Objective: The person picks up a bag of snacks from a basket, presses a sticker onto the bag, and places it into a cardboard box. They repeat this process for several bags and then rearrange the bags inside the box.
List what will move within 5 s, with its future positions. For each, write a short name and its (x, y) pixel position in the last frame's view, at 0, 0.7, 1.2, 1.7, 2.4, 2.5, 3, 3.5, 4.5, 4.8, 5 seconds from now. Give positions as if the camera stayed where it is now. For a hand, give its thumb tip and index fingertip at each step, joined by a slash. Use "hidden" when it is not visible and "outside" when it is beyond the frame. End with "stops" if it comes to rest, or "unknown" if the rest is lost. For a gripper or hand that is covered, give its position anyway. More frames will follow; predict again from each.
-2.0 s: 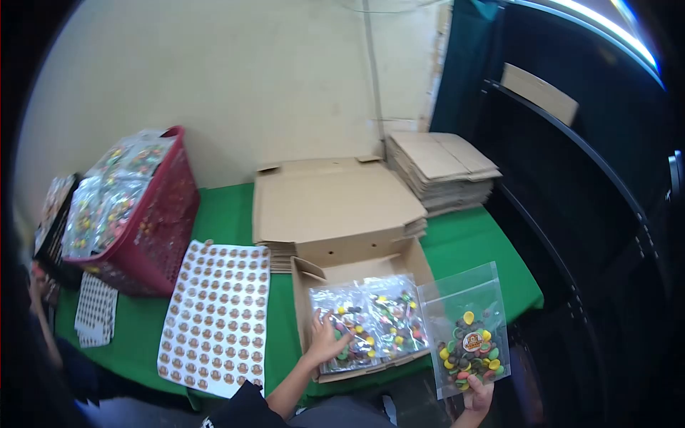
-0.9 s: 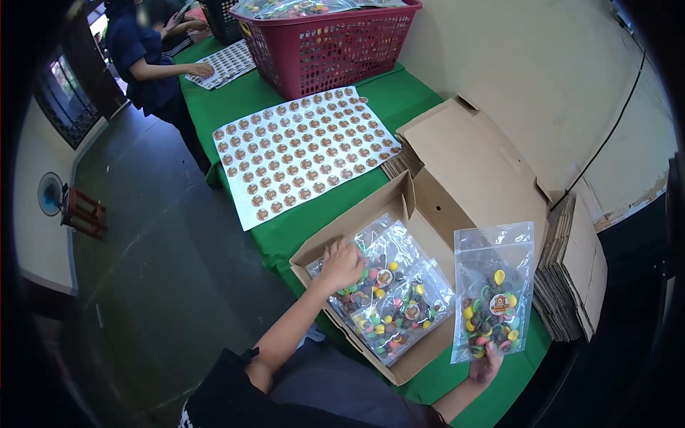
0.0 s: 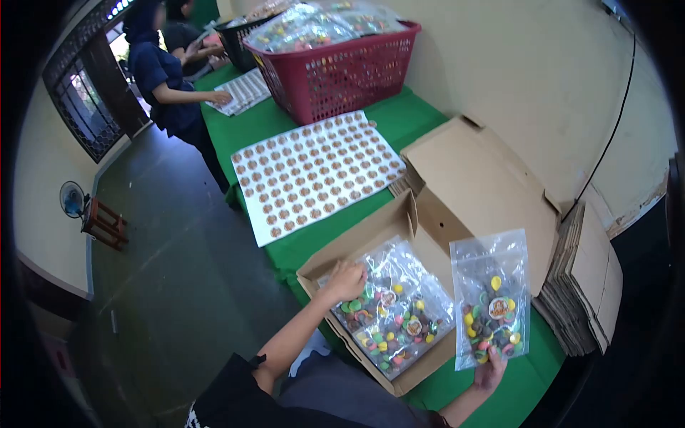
clear bag of colorful snacks: (491, 300) (486, 304) (485, 329) (493, 369) (498, 350) (472, 335) (360, 307) (344, 269) (387, 277) (361, 273) (356, 273)
left hand: (361, 277)/(362, 275) (358, 258)/(357, 255) (407, 334)/(401, 311) (407, 328)/(398, 308) (418, 331)/(400, 295) (428, 341)/(414, 299) (347, 337)/(348, 303) (334, 280)/(333, 275) (376, 287)/(379, 281) (363, 240)/(367, 236) (354, 228)/(359, 235)
right hand: (490, 350)/(505, 329) (488, 356)/(501, 332) (477, 382)/(496, 359) (482, 410)/(487, 396) (479, 394)/(486, 379) (448, 378)/(455, 362) (369, 323)/(395, 290) (348, 280)/(365, 268) (390, 284)/(396, 279) (351, 290)/(376, 278) (355, 286)/(372, 275)

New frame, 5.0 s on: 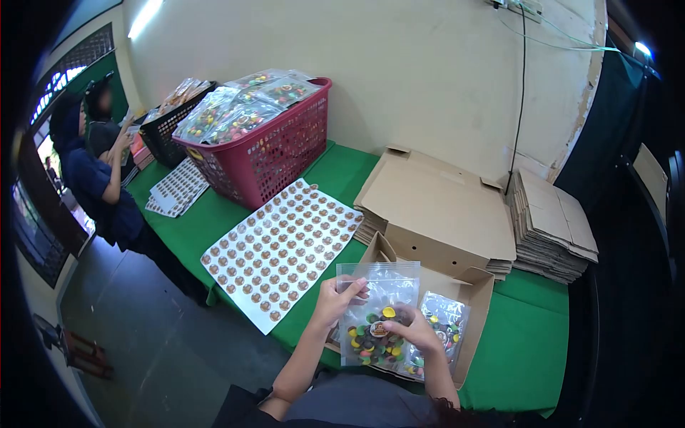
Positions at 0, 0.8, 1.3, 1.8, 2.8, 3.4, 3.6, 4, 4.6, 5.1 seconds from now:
clear bag of colorful snacks: (378, 315) (376, 326) (371, 321) (367, 328) (382, 314) (390, 294) (397, 307) (380, 303) (397, 299) (425, 321)
left hand: (362, 281)/(365, 285) (374, 291)/(370, 283) (367, 290)/(366, 290) (363, 295)/(357, 297) (349, 280)/(352, 283) (384, 287)/(396, 279) (394, 291)/(401, 287) (377, 287)/(357, 295) (420, 347)/(397, 306) (433, 342)/(429, 331)
right hand: (383, 324)/(387, 311) (374, 287)/(374, 281) (371, 290)/(373, 287) (371, 295)/(371, 293) (407, 279)/(399, 282) (441, 281)/(455, 256) (409, 293)/(406, 284) (415, 305)/(414, 300) (428, 316)/(424, 308) (447, 332)/(461, 317)

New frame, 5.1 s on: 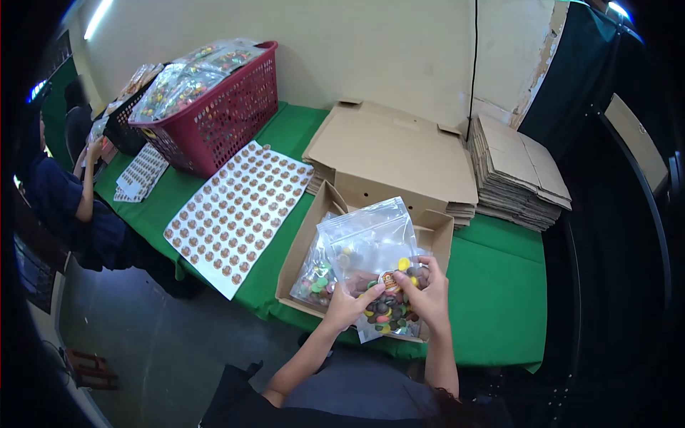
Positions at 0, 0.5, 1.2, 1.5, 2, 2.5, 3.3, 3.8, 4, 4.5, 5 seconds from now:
clear bag of colorful snacks: (377, 267) (384, 272) (419, 259) (368, 282) (338, 262) (343, 256) (332, 256) stops
left hand: (382, 288)/(379, 277) (385, 288)/(381, 279) (340, 293)/(331, 280) (355, 311)/(346, 294) (216, 366)/(213, 355) (181, 390)/(180, 384) (143, 314)/(145, 309) (131, 283)/(136, 279) (131, 249)/(136, 246) (129, 162)/(133, 159) (132, 100)/(136, 96)
right hand: (396, 276)/(413, 261) (420, 316)/(421, 280) (444, 295)/(449, 277) (398, 316)/(401, 300) (348, 291)/(361, 279) (350, 284)/(364, 276) (213, 226)/(215, 207) (192, 221)/(194, 206) (185, 238)/(196, 228) (194, 229)/(214, 228) (137, 105)/(150, 96)

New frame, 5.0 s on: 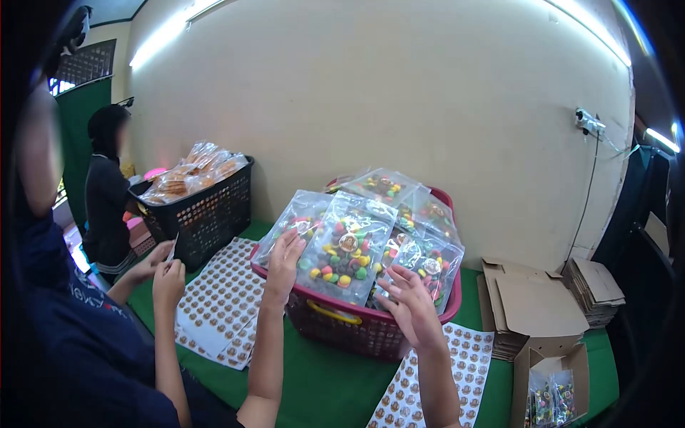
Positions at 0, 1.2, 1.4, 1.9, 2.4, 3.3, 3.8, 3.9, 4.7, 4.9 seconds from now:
clear bag of colorful snacks: (347, 246) outside outside outside outside outside outside (566, 425) (566, 402) (568, 394)
left hand: (300, 243)/(295, 230) outside/(355, 427) outside outside unknown
right hand: (395, 289)/(395, 268) outside/(414, 420) outside outside unknown

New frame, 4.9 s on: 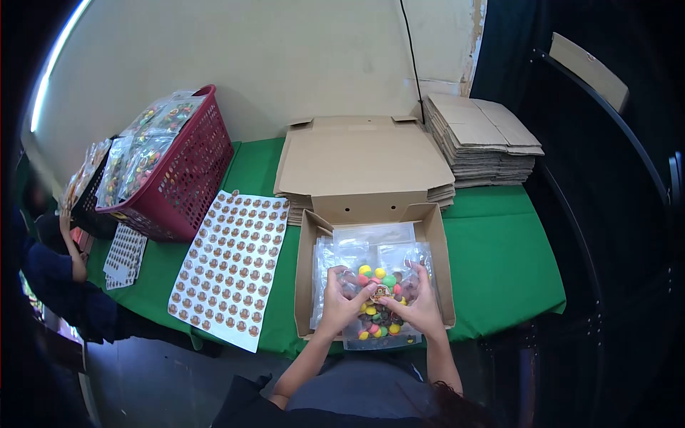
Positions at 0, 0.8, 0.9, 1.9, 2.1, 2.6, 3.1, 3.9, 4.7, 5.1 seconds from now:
clear bag of colorful snacks: (378, 287) (370, 286) (371, 284) (369, 295) (380, 299) (378, 294) (380, 269) (380, 292) (414, 261) (376, 273)
left hand: (372, 287)/(349, 271) (371, 290)/(346, 278) (371, 288)/(346, 277) (351, 258)/(353, 256) (364, 265)/(369, 265) (372, 256)/(373, 253) (371, 242)/(377, 246) (365, 260)/(369, 263) (388, 306)/(352, 257) (353, 291)/(368, 274)
right hand: (385, 297)/(407, 267) (381, 291)/(388, 266) (382, 292)/(390, 266) (385, 301)/(389, 272) (401, 268)/(390, 261) (371, 259)/(375, 252) (378, 250)/(380, 246) (385, 255)/(383, 256) (450, 266)/(430, 250) (419, 315)/(402, 268)

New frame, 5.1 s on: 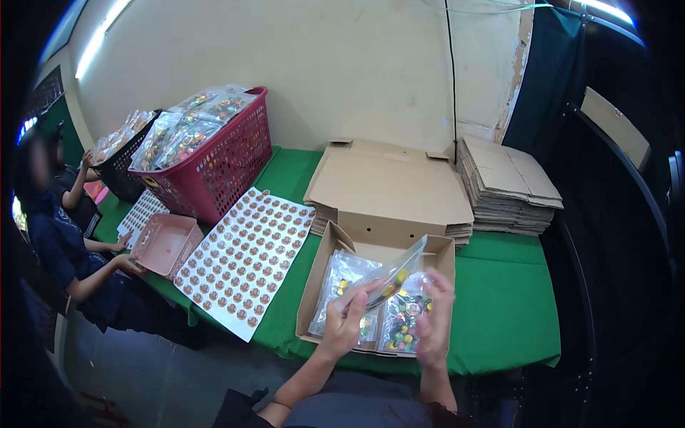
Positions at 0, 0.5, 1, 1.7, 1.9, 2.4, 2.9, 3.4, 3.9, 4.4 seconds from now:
clear bag of colorful snacks: (385, 280) (390, 297) (390, 261) (416, 240) (417, 229) (382, 263) (382, 286) (384, 271) (382, 262) (380, 274)
left hand: (361, 291)/(378, 281) (383, 297)/(386, 292) (378, 250)/(383, 253) (366, 255)/(364, 237) (402, 289)/(402, 248) (388, 296)/(373, 260) (388, 311)/(383, 287) (387, 287)/(380, 273) (383, 274)/(375, 269) (385, 288)/(382, 272)
right hand: (416, 322)/(409, 281) (405, 295)/(396, 289) (412, 253)/(406, 251) (457, 239)/(437, 232) (461, 241)/(446, 226) (410, 283)/(442, 244) (411, 267)/(427, 254) (391, 278)/(401, 267) (391, 270)/(397, 261) (393, 292)/(398, 268)

